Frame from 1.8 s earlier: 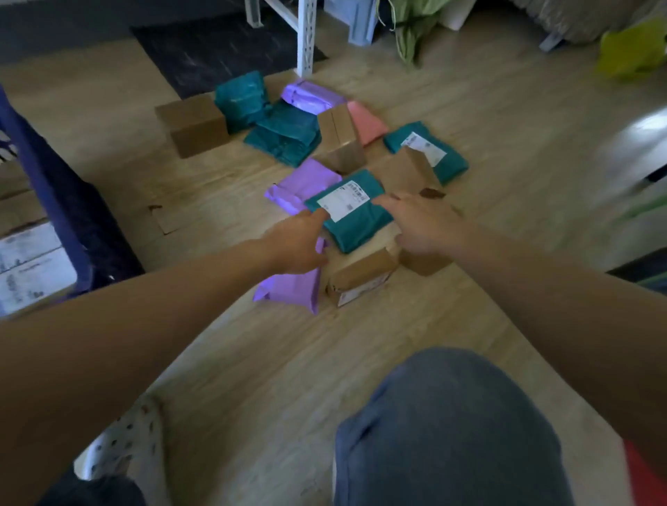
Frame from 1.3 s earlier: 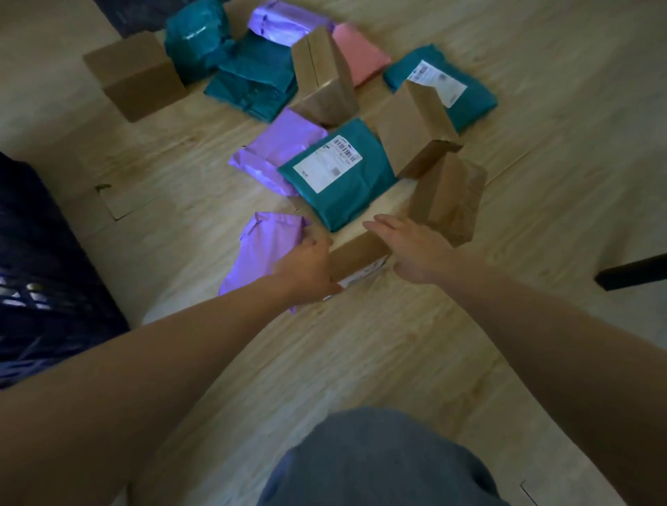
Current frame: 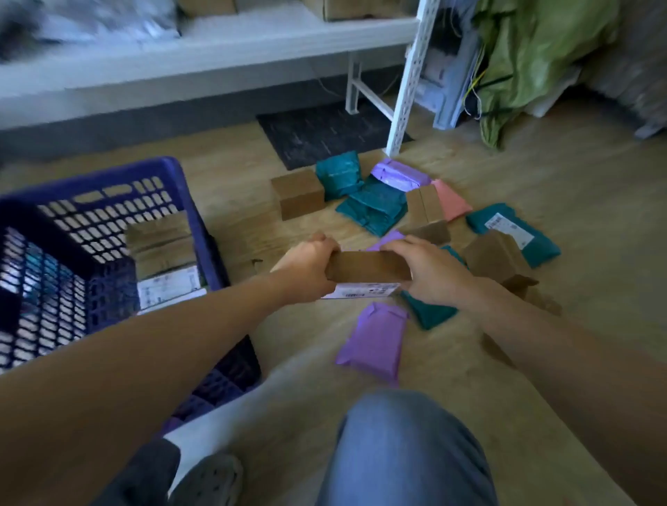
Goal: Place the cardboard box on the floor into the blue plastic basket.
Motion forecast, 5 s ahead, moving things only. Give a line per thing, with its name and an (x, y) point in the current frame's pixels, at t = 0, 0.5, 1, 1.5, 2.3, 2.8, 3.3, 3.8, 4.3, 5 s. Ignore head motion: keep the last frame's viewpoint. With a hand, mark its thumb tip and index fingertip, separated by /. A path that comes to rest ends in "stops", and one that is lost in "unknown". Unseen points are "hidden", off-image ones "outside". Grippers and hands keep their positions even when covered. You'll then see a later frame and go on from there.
flat cardboard box with label: (367, 273) (135, 230) (50, 210) (62, 213) (87, 231) (97, 244) (102, 254) (99, 261) stops
left hand: (332, 280)/(337, 252) (98, 235)/(121, 207) (10, 220)/(29, 195) (12, 220)/(27, 199) (43, 240)/(55, 219) (69, 262)/(77, 245) (87, 277)/(89, 242) (81, 241)/(90, 206) (157, 185)/(170, 140) (433, 237)/(452, 188)
right hand: (392, 287)/(376, 248) (208, 233)/(173, 186) (116, 215)/(83, 176) (106, 219)/(81, 187) (121, 231)/(101, 212) (124, 241)/(107, 226) (127, 249)/(115, 238) (136, 224)/(122, 199) (223, 182)/(208, 143) (533, 238)/(521, 176)

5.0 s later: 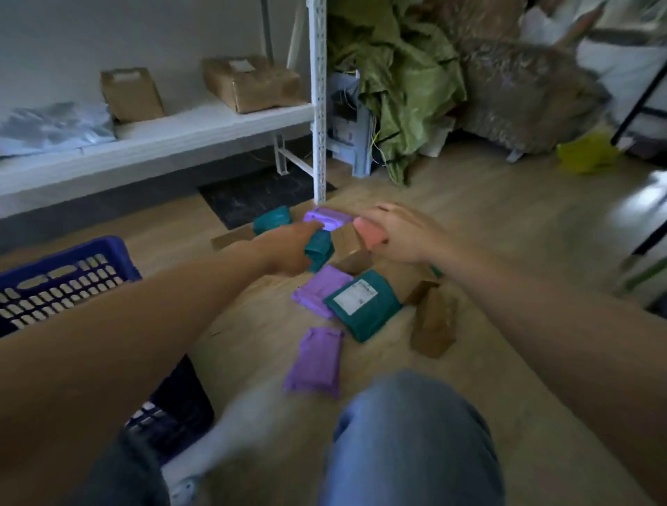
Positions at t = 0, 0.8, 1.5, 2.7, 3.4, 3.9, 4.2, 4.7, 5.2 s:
wrinkled taped cardboard box: (434, 321) (434, 321) (437, 327) (310, 258) (33, 287) outside (7, 340) (28, 333) (38, 344)
left hand: (308, 257)/(319, 222) (442, 323)/(427, 300) (457, 336)/(426, 310) (293, 283)/(287, 226) outside outside outside outside (18, 364)/(10, 328)
right hand: (365, 245)/(353, 207) (479, 309)/(456, 276) (459, 321)/(427, 297) (339, 275)/(311, 225) (64, 309)/(4, 235) (30, 346)/outside (47, 346)/outside (67, 339)/(25, 304) (76, 345)/(43, 315)

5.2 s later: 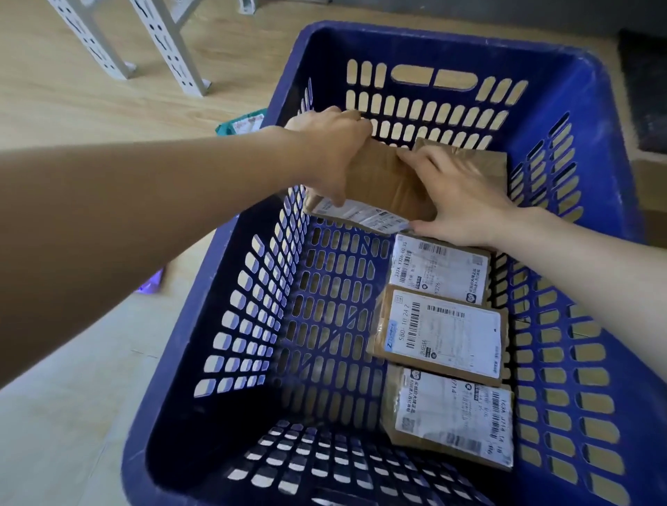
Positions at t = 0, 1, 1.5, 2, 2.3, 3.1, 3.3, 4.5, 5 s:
wrinkled taped cardboard box: (370, 188) (360, 203) (360, 206) (360, 229) stops
left hand: (344, 206)/(359, 139) (316, 194)/(340, 158) (321, 199)/(349, 160) (452, 180)/(548, 63) unknown
right hand: (405, 225)/(400, 147) (377, 226)/(379, 164) (405, 224)/(414, 154) (648, 253)/outside unknown

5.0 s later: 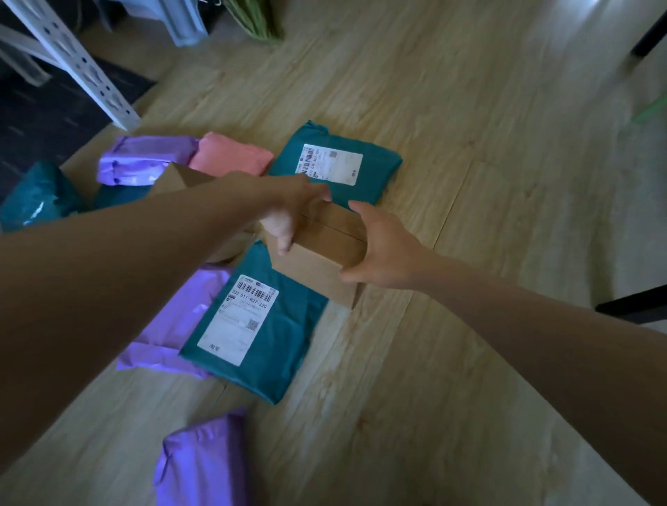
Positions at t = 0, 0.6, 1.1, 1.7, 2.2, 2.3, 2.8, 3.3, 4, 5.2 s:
cardboard box with center seam: (318, 250) (107, 323) hidden hidden hidden hidden outside outside outside outside
left hand: (282, 258)/(326, 198) outside unknown
right hand: (337, 273)/(350, 200) (165, 444)/(48, 224) unknown

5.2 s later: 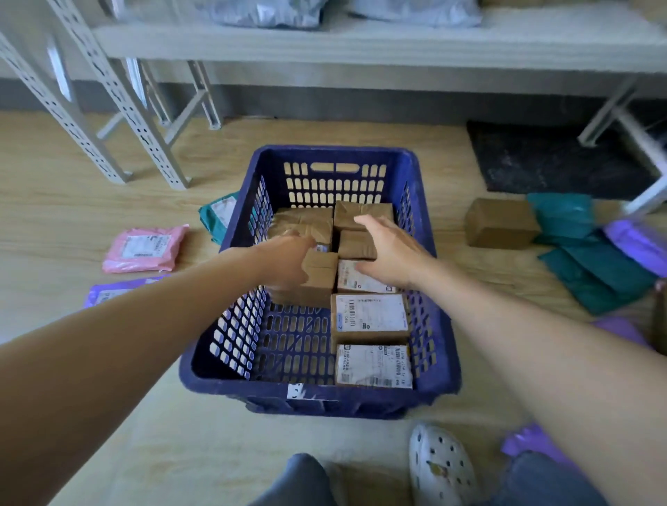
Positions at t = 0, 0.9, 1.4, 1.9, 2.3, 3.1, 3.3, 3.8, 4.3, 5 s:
smooth brown cardboard box: (501, 223) (501, 223) (501, 223) (497, 223) (503, 222) (460, 163) (400, 183) (306, 245) (293, 294) (302, 312)
left hand: (302, 275)/(317, 239) (539, 242)/(556, 200) (501, 242)/(503, 207) (494, 238)/(477, 225) (503, 238)/(486, 226) (443, 193)/(425, 122) (363, 223)/(331, 102) (251, 316)/(253, 199) (243, 348)/(250, 266) (251, 335)/(266, 282)
right hand: (353, 262)/(353, 211) (597, 254)/(609, 193) (544, 250)/(560, 210) (507, 234)/(529, 222) (516, 237)/(539, 220) (488, 204)/(535, 109) (447, 247)/(461, 114) (325, 313)/(333, 210) (310, 337)/(310, 253) (308, 343)/(316, 279)

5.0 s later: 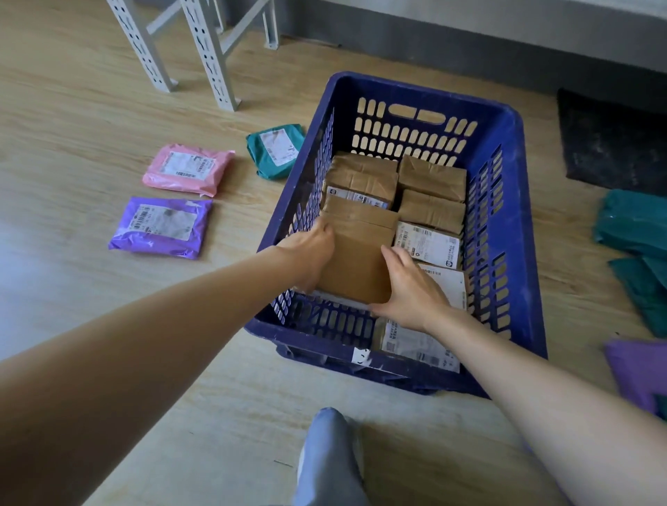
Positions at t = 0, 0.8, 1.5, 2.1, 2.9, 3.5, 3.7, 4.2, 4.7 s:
left hand: (303, 283)/(326, 230) (309, 249)/(322, 219) (411, 251)/(418, 209) outside outside outside outside outside outside
right hand: (363, 305)/(382, 238) (358, 284)/(379, 235) (458, 278)/(468, 226) outside outside outside outside outside outside

